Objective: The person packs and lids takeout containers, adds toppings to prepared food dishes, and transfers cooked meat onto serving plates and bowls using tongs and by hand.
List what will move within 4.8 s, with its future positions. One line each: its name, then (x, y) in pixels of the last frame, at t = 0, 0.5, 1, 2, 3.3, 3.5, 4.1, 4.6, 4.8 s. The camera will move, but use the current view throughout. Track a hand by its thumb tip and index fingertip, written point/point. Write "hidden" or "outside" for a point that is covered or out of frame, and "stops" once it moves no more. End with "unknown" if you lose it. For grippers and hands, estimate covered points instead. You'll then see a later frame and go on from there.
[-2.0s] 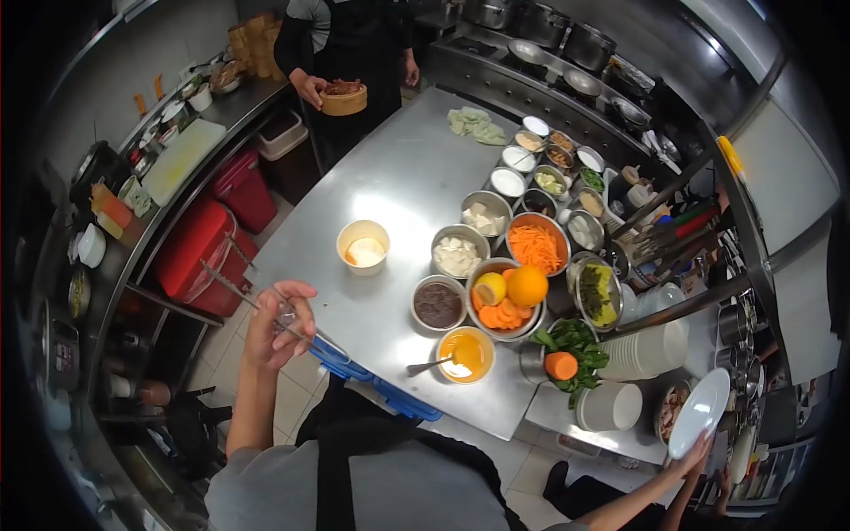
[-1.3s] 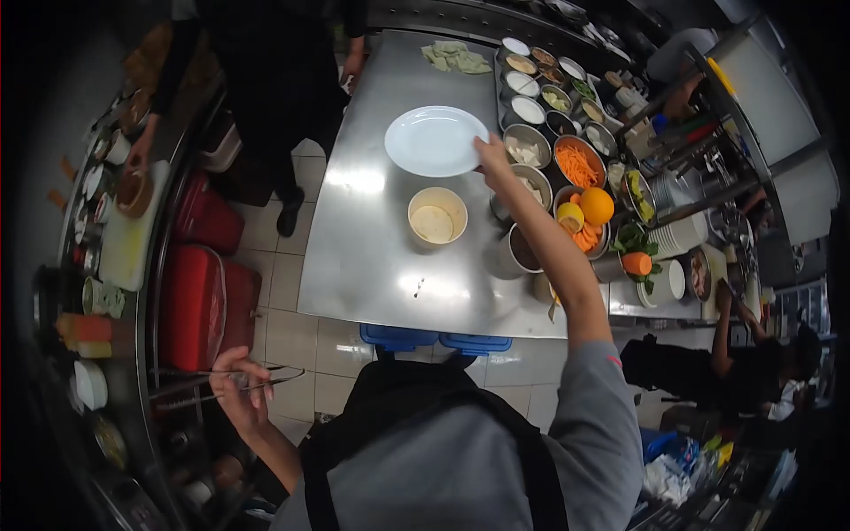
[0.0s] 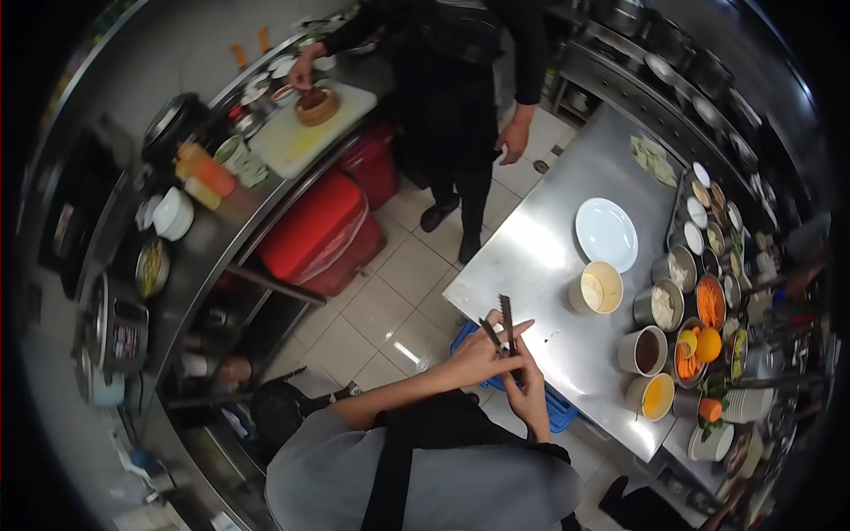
metal tongs: (505, 340) (572, 369) (610, 414) (552, 511) hidden hidden hidden outside outside
paper bowl with sauce residue: (598, 288) (598, 288) (598, 288) (602, 305) outside hidden outside stops
left hand: (524, 365)/(527, 324) (503, 441)/(519, 381) (495, 360)/(502, 368) (592, 286)/(581, 284) outside outside outside outside outside
right hand: (503, 370)/(515, 336) (549, 401)/(563, 375) (578, 420)/(589, 409) (536, 505)/(540, 499) unknown

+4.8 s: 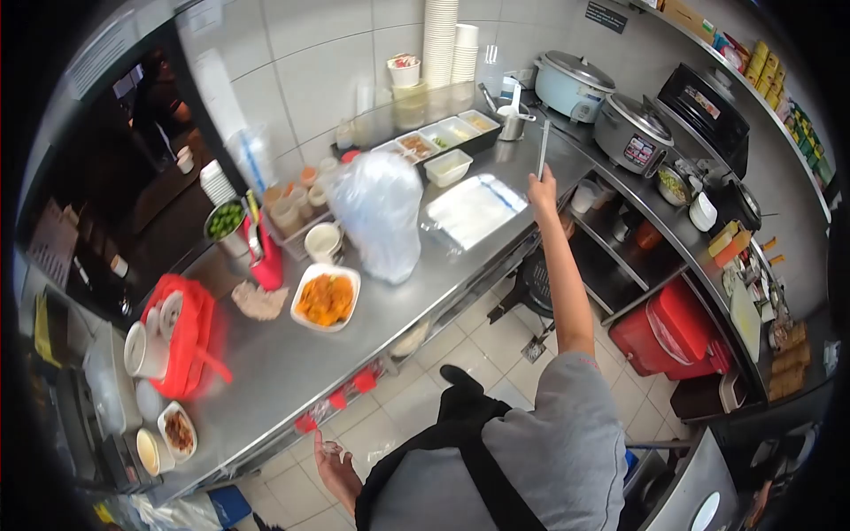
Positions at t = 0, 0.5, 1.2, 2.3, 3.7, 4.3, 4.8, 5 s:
metal tongs: (543, 153) (514, 91) hidden hidden hidden hidden hidden hidden
left hand: (322, 451)/(316, 433) (366, 347)/(355, 348) (385, 306)/(380, 304) (428, 439)/(422, 446) (527, 443)/(503, 429) (525, 443)/(499, 426) (517, 436)/(493, 416) (497, 433)/(478, 425)
right hand: (532, 174)/(535, 167) (511, 107)/(515, 105) (510, 102)/(510, 103) (391, 313)/(382, 314) (438, 395)/(430, 389) (426, 387)/(418, 375) (438, 434)/(438, 435) (442, 458)/(438, 458)

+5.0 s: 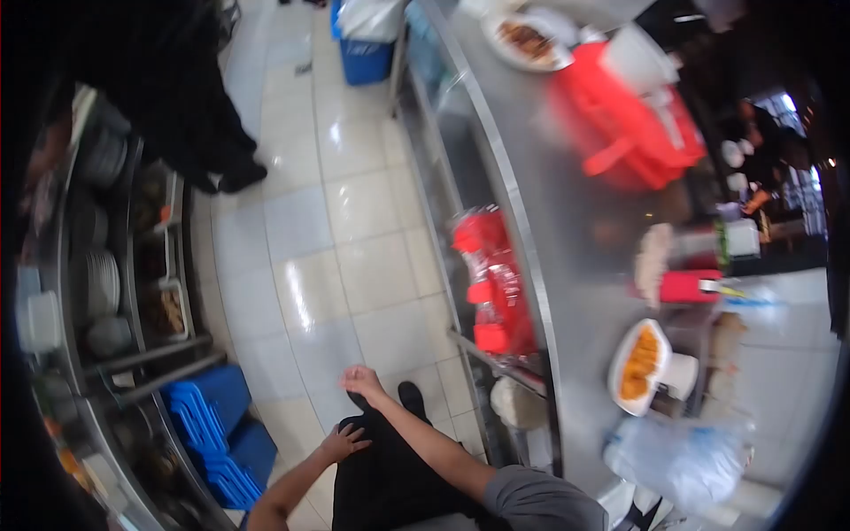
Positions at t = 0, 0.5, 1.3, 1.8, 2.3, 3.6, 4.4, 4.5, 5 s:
left hand: (348, 454)/(368, 439) (195, 271)/(210, 247) outside outside outside outside outside outside/(167, 5) (105, 63)/(103, 66)
right hand: (343, 381)/(345, 375) (201, 338)/(187, 313) unknown

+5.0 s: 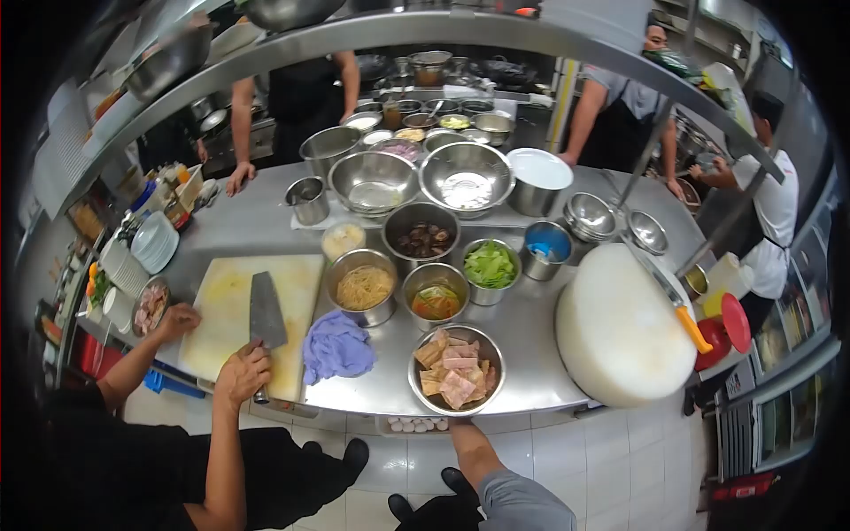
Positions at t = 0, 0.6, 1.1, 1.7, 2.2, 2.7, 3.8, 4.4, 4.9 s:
white square bowl: hidden hidden (420, 485) outside outside outside outside outside outside
left hand: (265, 381)/(272, 371) (239, 434)/(242, 422) (259, 494)/(263, 487) outside outside outside outside outside outside
right hand: (449, 384)/(454, 388) (445, 386)/(446, 390) (448, 484)/(442, 489) (421, 420)/(420, 422) (427, 392)/(431, 393) (435, 400)/(426, 398) outside (424, 431)/(423, 438) (419, 394)/(415, 384)

